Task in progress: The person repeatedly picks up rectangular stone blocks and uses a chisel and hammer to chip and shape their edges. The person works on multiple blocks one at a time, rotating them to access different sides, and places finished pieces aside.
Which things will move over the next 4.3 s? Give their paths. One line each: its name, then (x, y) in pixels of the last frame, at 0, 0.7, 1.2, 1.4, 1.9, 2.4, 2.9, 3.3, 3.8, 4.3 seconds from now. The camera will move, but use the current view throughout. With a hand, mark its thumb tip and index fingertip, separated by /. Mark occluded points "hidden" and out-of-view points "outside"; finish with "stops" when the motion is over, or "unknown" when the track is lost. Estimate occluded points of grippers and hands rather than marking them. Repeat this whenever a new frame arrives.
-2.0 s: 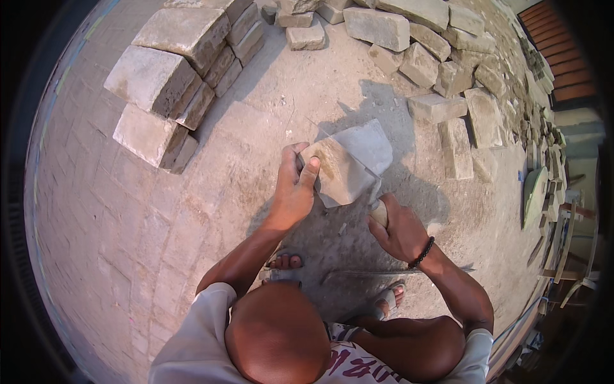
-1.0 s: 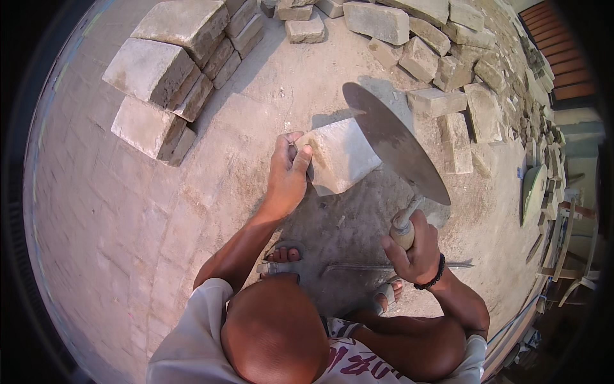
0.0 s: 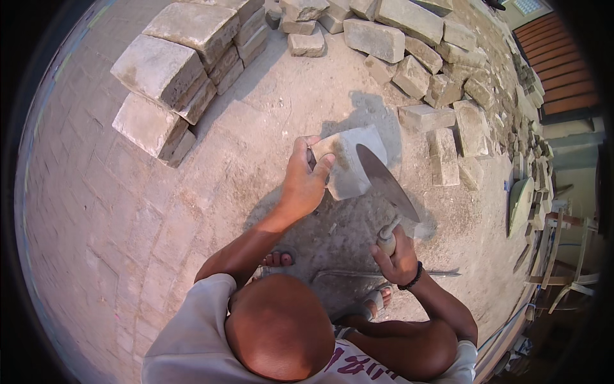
steel trowel with wooden handle: (389, 192) (383, 161) (357, 173) (376, 180) (345, 176) (362, 181) (404, 144) (385, 143) (376, 161) (370, 169)
pale rectangular stone block: (347, 161) (335, 161) (338, 163) (335, 163) (331, 164) (325, 168) (317, 167) (317, 169) (323, 169) (327, 171)
left hand: (328, 155)/(317, 142) (320, 153)/(309, 140) (313, 161)/(305, 149) (307, 163)/(301, 150) (290, 165)/(291, 157) (296, 170)/(280, 169) (295, 165)/(282, 157) (308, 167)/(294, 153) (334, 162)/(324, 148) (341, 169)/(333, 146)
right hand: (377, 251)/(387, 235) (380, 230)/(387, 224) (366, 240)/(374, 226) (366, 242)/(375, 223) (359, 228)/(371, 215) (372, 222)/(382, 213) (389, 192)/(393, 187) (384, 207)/(386, 198) (378, 210)/(381, 204) (376, 214)/(379, 210)

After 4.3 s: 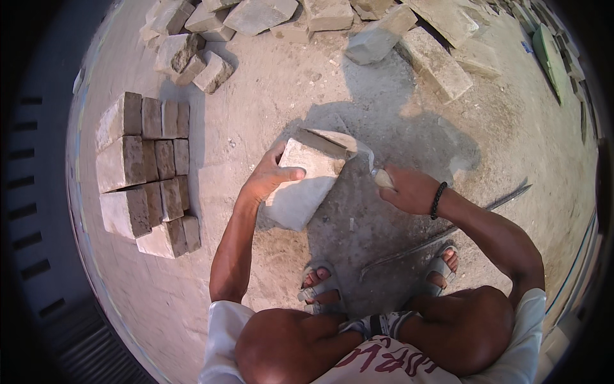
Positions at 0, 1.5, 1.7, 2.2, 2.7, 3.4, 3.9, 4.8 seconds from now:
steel trowel with wooden handle: (347, 145) (321, 111) (365, 134) (334, 163) (319, 183) (338, 141) (340, 147) (311, 145)
pale rectangular stone block: (304, 180) (269, 154) (272, 154) (273, 161) (279, 162) (271, 160) (274, 165) (289, 176)
left hand: (308, 175)/(301, 144) (270, 188)/(240, 161) (271, 189)/(242, 165) (275, 192)/(252, 171) (288, 195)/(249, 171) (284, 191)/(247, 169) (286, 195)/(246, 174) (295, 222)/(228, 206)
right hand: (380, 194)/(387, 181) (367, 189)/(376, 165) (385, 185)/(395, 168) (381, 209)/(390, 189) (378, 233)/(388, 212) (376, 216)/(386, 190) (383, 217)/(393, 198) (360, 213)/(369, 189)

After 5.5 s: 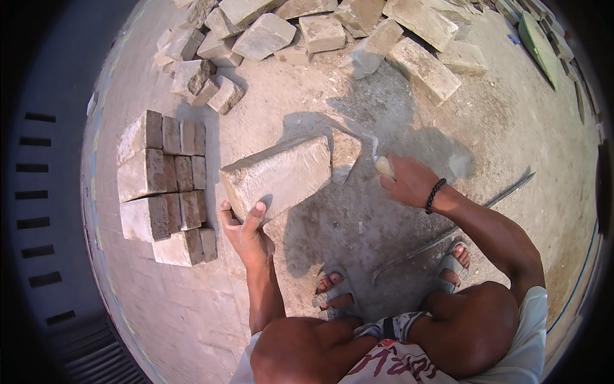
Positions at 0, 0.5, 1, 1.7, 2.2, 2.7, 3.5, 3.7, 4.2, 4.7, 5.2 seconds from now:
steel trowel with wooden handle: (357, 134) (364, 116) (353, 138) (356, 113) (354, 115) (368, 132) (372, 160) (371, 153) (372, 137) (355, 158) (356, 124)
pale rectangular stone block: (278, 176) (314, 175) (316, 175) (313, 174) (315, 173) (316, 173) (320, 181) (321, 180) (319, 176) (318, 176) (295, 149)
left hand: (261, 203)/(238, 191) (284, 199)/(283, 195) (289, 196)/(286, 193) (287, 197)/(285, 194) (287, 199)/(287, 195) (288, 200)/(288, 195) (295, 205)/(300, 198) (295, 204)/(300, 197) (282, 202)/(297, 196) (290, 200)/(302, 195) (304, 159)/(258, 150)
right hand: (381, 178)/(390, 166) (387, 178)/(395, 159) (379, 182)/(386, 163) (384, 179)/(391, 159) (380, 180)/(388, 162) (388, 192)/(396, 173) (393, 209)/(400, 188) (396, 204)/(403, 186) (401, 187)/(408, 172) (388, 203)/(394, 184) (386, 189)/(390, 184)

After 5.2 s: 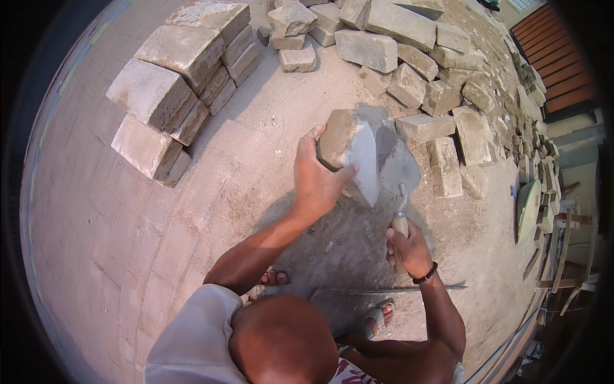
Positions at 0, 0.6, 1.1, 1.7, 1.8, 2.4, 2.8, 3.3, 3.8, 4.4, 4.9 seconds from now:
steel trowel with wooden handle: (397, 171) (441, 183) (410, 198) (456, 157) (439, 155) (429, 183) (397, 200) (376, 199) (370, 206) (408, 183) (371, 216)
pale rectangular stone block: (349, 154) (412, 152) (410, 154) (416, 135) (425, 140) (430, 181) (327, 182) (305, 188) (314, 200) (327, 200) (332, 203)
left hand: (350, 166)/(317, 129) (392, 181)/(374, 139) (389, 188)/(374, 149) (407, 168)/(375, 106) (408, 173)/(384, 111) (390, 198)/(389, 157) (283, 166)/(271, 155) (273, 172)/(261, 165) (285, 196)/(273, 182) (294, 224)/(287, 191) (299, 226)/(295, 192)
right hand: (388, 230)/(387, 228) (454, 240)/(434, 239) (425, 254)/(438, 239) (431, 221)/(434, 214) (418, 213)/(418, 206) (408, 226)/(407, 223) (380, 245)/(381, 239) (359, 249)/(359, 238) (364, 256)/(363, 250) (389, 248)/(388, 236) (371, 263)/(373, 253)

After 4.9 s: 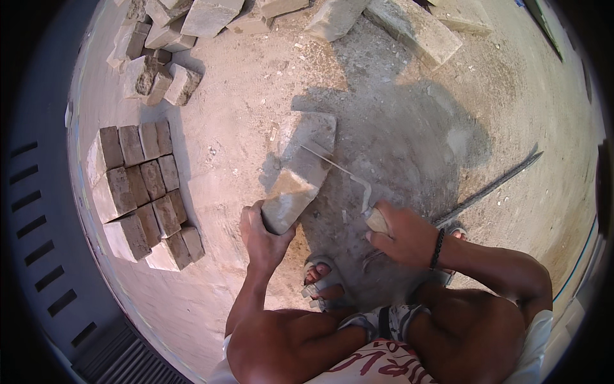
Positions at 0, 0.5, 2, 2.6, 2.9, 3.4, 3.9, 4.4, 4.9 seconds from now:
steel trowel with wooden handle: (343, 171) (365, 139) (431, 196) (449, 206) (449, 159) (290, 150) (330, 94) (250, 166) (267, 122)
pale rectangular stone block: (296, 188) (256, 235) (148, 280) stops
rough tan rectangular stone block: (338, 15) (338, 15) (338, 15) outside (275, 104) (252, 145) (247, 151) (246, 166) (235, 173)
left hand: (291, 225)/(261, 203) (278, 255)/(253, 234) (337, 46)/(292, 18) outside (268, 103)/(221, 78) (265, 167)/(220, 149) (265, 181)/(219, 164) (268, 197)/(219, 179) (265, 198)/(217, 180)
right hand: (373, 231)/(378, 209) (393, 205)/(398, 198) (433, 259)/(445, 239) (444, 270)/(458, 247) (446, 241)/(451, 218) (356, 225)/(362, 186) (362, 168)/(371, 138) (336, 203)/(341, 175) (332, 191)/(337, 164)

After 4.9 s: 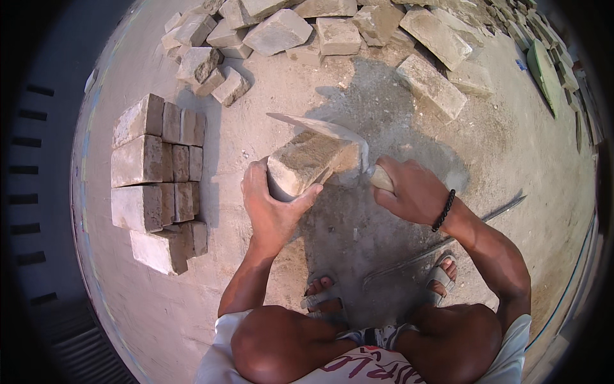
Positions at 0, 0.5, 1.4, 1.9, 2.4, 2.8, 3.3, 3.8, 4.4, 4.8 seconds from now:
steel trowel with wooden handle: (334, 132) (367, 140) (336, 155) (349, 97) (347, 105) (331, 123) (342, 111) (353, 135) (343, 160) (377, 143)
rough tan rectangular stone block: (305, 161) (318, 163) (314, 178) (310, 174) (316, 172) (318, 173) (314, 167) (320, 168) (322, 166) (325, 160)
left hand: (321, 190)/(281, 167) (325, 198)/(286, 171) (323, 214)/(282, 184) (318, 211)/(277, 182) (327, 210)/(287, 182) (325, 209)/(285, 180) (331, 202)/(291, 176) (336, 198)/(292, 175) (340, 188)/(296, 163) (340, 189)/(296, 164)
right hand: (374, 195)/(379, 176) (384, 191)/(393, 174) (378, 189)/(382, 171) (376, 161)/(384, 145) (372, 170)/(378, 157) (369, 179)/(378, 161) (379, 198)/(384, 173) (384, 199)/(391, 179) (391, 239)/(397, 206) (400, 206)/(405, 184)

